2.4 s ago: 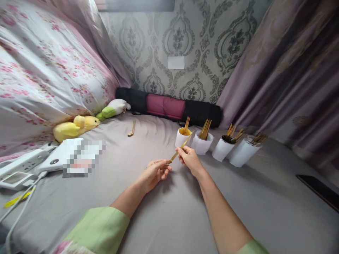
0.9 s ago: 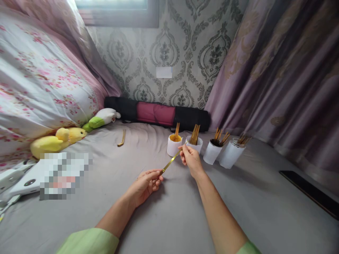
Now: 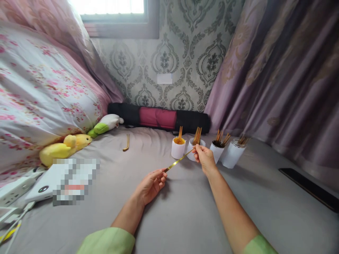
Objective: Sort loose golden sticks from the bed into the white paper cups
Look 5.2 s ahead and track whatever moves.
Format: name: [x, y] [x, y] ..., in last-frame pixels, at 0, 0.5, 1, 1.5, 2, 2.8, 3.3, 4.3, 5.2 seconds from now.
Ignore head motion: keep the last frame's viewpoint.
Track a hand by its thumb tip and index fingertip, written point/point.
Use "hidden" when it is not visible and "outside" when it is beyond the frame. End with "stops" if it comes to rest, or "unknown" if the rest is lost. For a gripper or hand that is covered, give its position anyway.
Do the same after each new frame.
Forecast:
golden stick: [180, 159] [192, 141] [188, 137] [184, 133] [180, 133] [180, 136] stops
right hand: [196, 143]/[194, 148] [211, 126]/[209, 132] unknown

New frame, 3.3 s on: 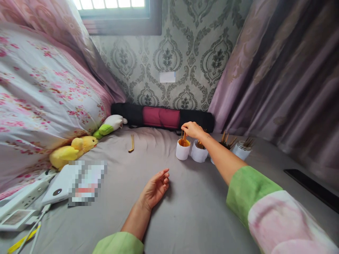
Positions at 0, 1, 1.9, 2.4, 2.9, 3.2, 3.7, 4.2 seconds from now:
right hand: [182, 128]/[181, 129] [184, 129]/[182, 128] [185, 128]/[184, 127] [192, 127]/[190, 128] [196, 136]/[192, 140] [188, 151]/[185, 154] [180, 164]/[176, 170] [179, 165]/[176, 172]

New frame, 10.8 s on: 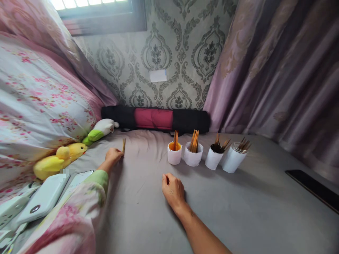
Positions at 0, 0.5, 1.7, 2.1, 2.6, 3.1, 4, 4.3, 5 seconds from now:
golden stick: [124, 147] [125, 145] [137, 160] [145, 166] [146, 167] [146, 166] [155, 158] [159, 161] [166, 166]
left hand: [123, 155]/[122, 155] [128, 150]/[126, 151] [143, 169]/[144, 164] [152, 176]/[153, 170] [156, 180]/[158, 175] [156, 181]/[159, 176] [153, 185]/[158, 178] [151, 187]/[157, 178] [153, 190]/[159, 181]
right hand: [166, 176]/[165, 182] [166, 176]/[165, 183] [168, 174]/[165, 181] [169, 171]/[165, 179] [167, 172]/[164, 177] [165, 173]/[163, 176] [165, 172]/[163, 173] stops

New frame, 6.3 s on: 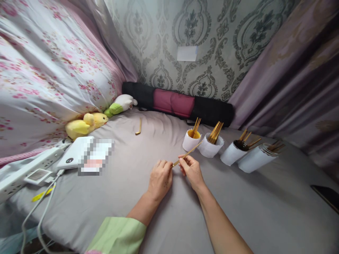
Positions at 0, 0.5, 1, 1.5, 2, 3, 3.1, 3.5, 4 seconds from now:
golden stick: [186, 154] [187, 155] [187, 157] [186, 158] [186, 160] [191, 159] [191, 159] [193, 159] [195, 159]
left hand: [171, 169]/[174, 167] [171, 167]/[175, 166] [174, 164]/[177, 165] [176, 167]/[179, 168] [177, 169]/[179, 169] stops
right hand: [181, 158]/[179, 158] [183, 157]/[181, 158] [186, 157]/[182, 160] [186, 157]/[182, 160] [187, 157]/[182, 161] [201, 151]/[194, 152] [203, 151]/[196, 151] [210, 148]/[204, 149] [217, 147]/[211, 148]

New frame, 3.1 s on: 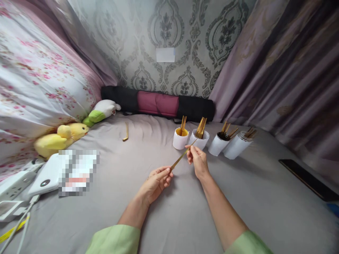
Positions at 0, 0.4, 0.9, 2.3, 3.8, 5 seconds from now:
golden stick: [182, 156] [184, 156] [185, 155] [190, 146] [198, 121] [188, 126]
left hand: [170, 169]/[172, 168] [171, 170]/[171, 169] [170, 169]/[171, 169] [164, 165]/[166, 166] [162, 164]/[164, 163] [162, 164]/[164, 163]
right hand: [192, 146]/[186, 147] [198, 143]/[193, 144] [204, 141]/[198, 143] [209, 131]/[207, 135] [212, 105]/[209, 109] [193, 113]/[190, 117]

